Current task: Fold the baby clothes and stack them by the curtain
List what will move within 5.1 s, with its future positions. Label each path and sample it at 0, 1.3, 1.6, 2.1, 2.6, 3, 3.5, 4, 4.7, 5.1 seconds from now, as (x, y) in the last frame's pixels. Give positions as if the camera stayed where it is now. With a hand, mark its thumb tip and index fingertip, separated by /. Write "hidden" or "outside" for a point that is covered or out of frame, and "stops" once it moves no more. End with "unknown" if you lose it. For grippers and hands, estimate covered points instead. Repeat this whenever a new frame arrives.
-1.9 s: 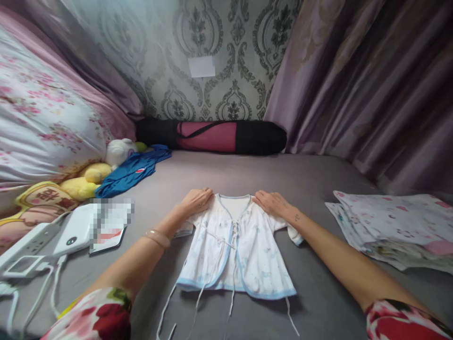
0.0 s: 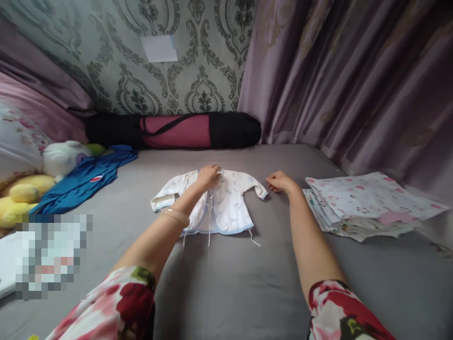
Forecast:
white baby shirt with blue trim: (217, 200) (208, 201) (207, 201) (208, 200) (208, 200) (219, 201) (214, 201) stops
left hand: (218, 174)/(220, 170) (241, 182)/(239, 176) (241, 184)/(238, 175) (238, 185)/(239, 175) (241, 185)/(238, 175) (223, 177)/(223, 170) (156, 190)/(160, 189) (170, 188)/(169, 191) (170, 190)/(173, 187) (175, 177)/(180, 178)
right hand: (262, 177)/(265, 182) (270, 175)/(271, 167) (275, 177)/(273, 169) (237, 181)/(239, 175) (259, 179)/(270, 175) (241, 183)/(238, 176) (234, 176)/(234, 172) (203, 180)/(205, 181) (192, 180)/(191, 175) (186, 184)/(191, 174)

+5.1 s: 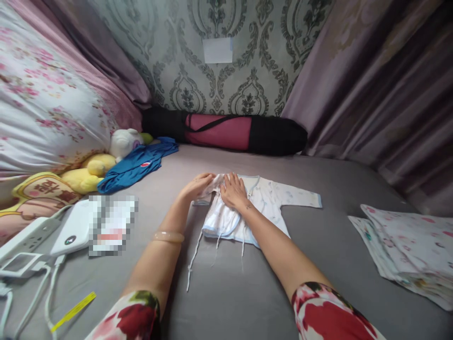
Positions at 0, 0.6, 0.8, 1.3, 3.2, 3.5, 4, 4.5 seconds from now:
left hand: (214, 177)/(216, 178) (202, 175)/(197, 173) (193, 177)/(191, 175) (182, 177)/(181, 177) unknown
right hand: (222, 185)/(226, 175) (223, 186)/(225, 175) (223, 186)/(226, 175) (222, 186)/(223, 176) (251, 213)/(253, 218) (249, 227)/(249, 217) (254, 216)/(254, 211) (250, 210)/(250, 205)

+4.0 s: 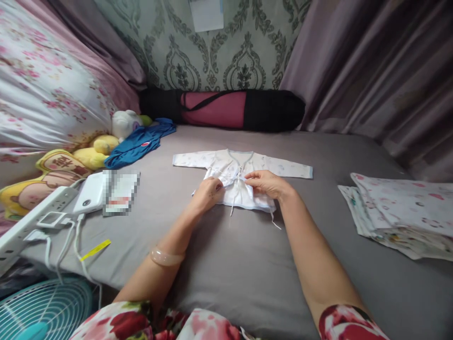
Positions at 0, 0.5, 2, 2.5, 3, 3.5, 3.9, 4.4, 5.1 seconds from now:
left hand: (223, 188)/(223, 190) (237, 189)/(240, 193) (203, 183)/(203, 185) (208, 180)/(200, 191) (202, 186)/(201, 189) (208, 187)/(209, 179) (215, 200)/(216, 183) (233, 187)/(228, 192) (233, 192)/(229, 194)
right hand: (243, 184)/(244, 180) (240, 178)/(239, 174) (242, 168)/(240, 165) (240, 167)/(240, 165) (241, 164)/(238, 160) (226, 167)/(224, 160) (218, 170)/(222, 160) (246, 164)/(241, 164) (244, 165)/(242, 165)

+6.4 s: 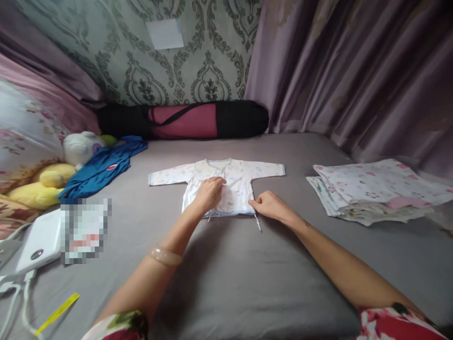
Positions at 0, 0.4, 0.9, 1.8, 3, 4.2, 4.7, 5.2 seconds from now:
left hand: (220, 187)/(227, 186) (234, 189)/(231, 178) (229, 172)/(228, 172) (230, 170)/(233, 166) (228, 181)/(232, 174) unknown
right hand: (251, 201)/(260, 211) (257, 209)/(264, 216) (244, 187)/(244, 187) (227, 180)/(232, 169) (236, 208)/(227, 198) (250, 206)/(262, 210) (257, 209)/(267, 211) (248, 180)/(252, 191)

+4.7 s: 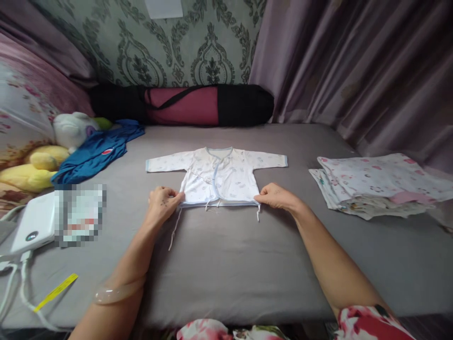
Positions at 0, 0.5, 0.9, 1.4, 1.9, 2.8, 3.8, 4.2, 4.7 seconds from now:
left hand: (181, 193)/(178, 200) (187, 172)/(187, 182) (189, 171)/(188, 177) (187, 175)/(188, 174) (191, 184)/(187, 184) (186, 192)/(176, 198) (199, 152)/(199, 162) (185, 171)/(186, 174) (187, 168)/(188, 173)
right hand: (257, 200)/(268, 201) (250, 170)/(253, 181) (250, 171)/(254, 175) (252, 172)/(255, 173) (225, 186)/(226, 173) (199, 189)/(196, 186) (184, 211)/(182, 195) (201, 183)/(196, 184) (201, 177)/(194, 170)

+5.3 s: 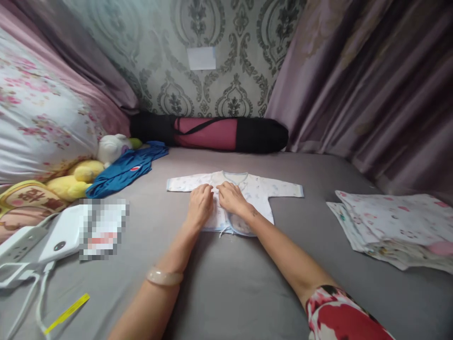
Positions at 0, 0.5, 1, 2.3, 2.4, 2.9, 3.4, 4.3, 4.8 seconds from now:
left hand: (211, 193)/(214, 189) (218, 202)/(214, 192) (241, 216)/(238, 202) (242, 224)/(238, 204) (241, 218)/(238, 205) (241, 214)/(238, 205) (255, 194)/(255, 186) (268, 194)/(261, 179) (267, 194)/(265, 174)
right hand: (221, 192)/(215, 190) (224, 197)/(223, 188) (256, 211)/(253, 199) (275, 212)/(266, 207) (286, 191)/(280, 189) (299, 187)/(299, 185) (297, 187)/(297, 184) (294, 174)/(290, 174) (278, 169)/(276, 168)

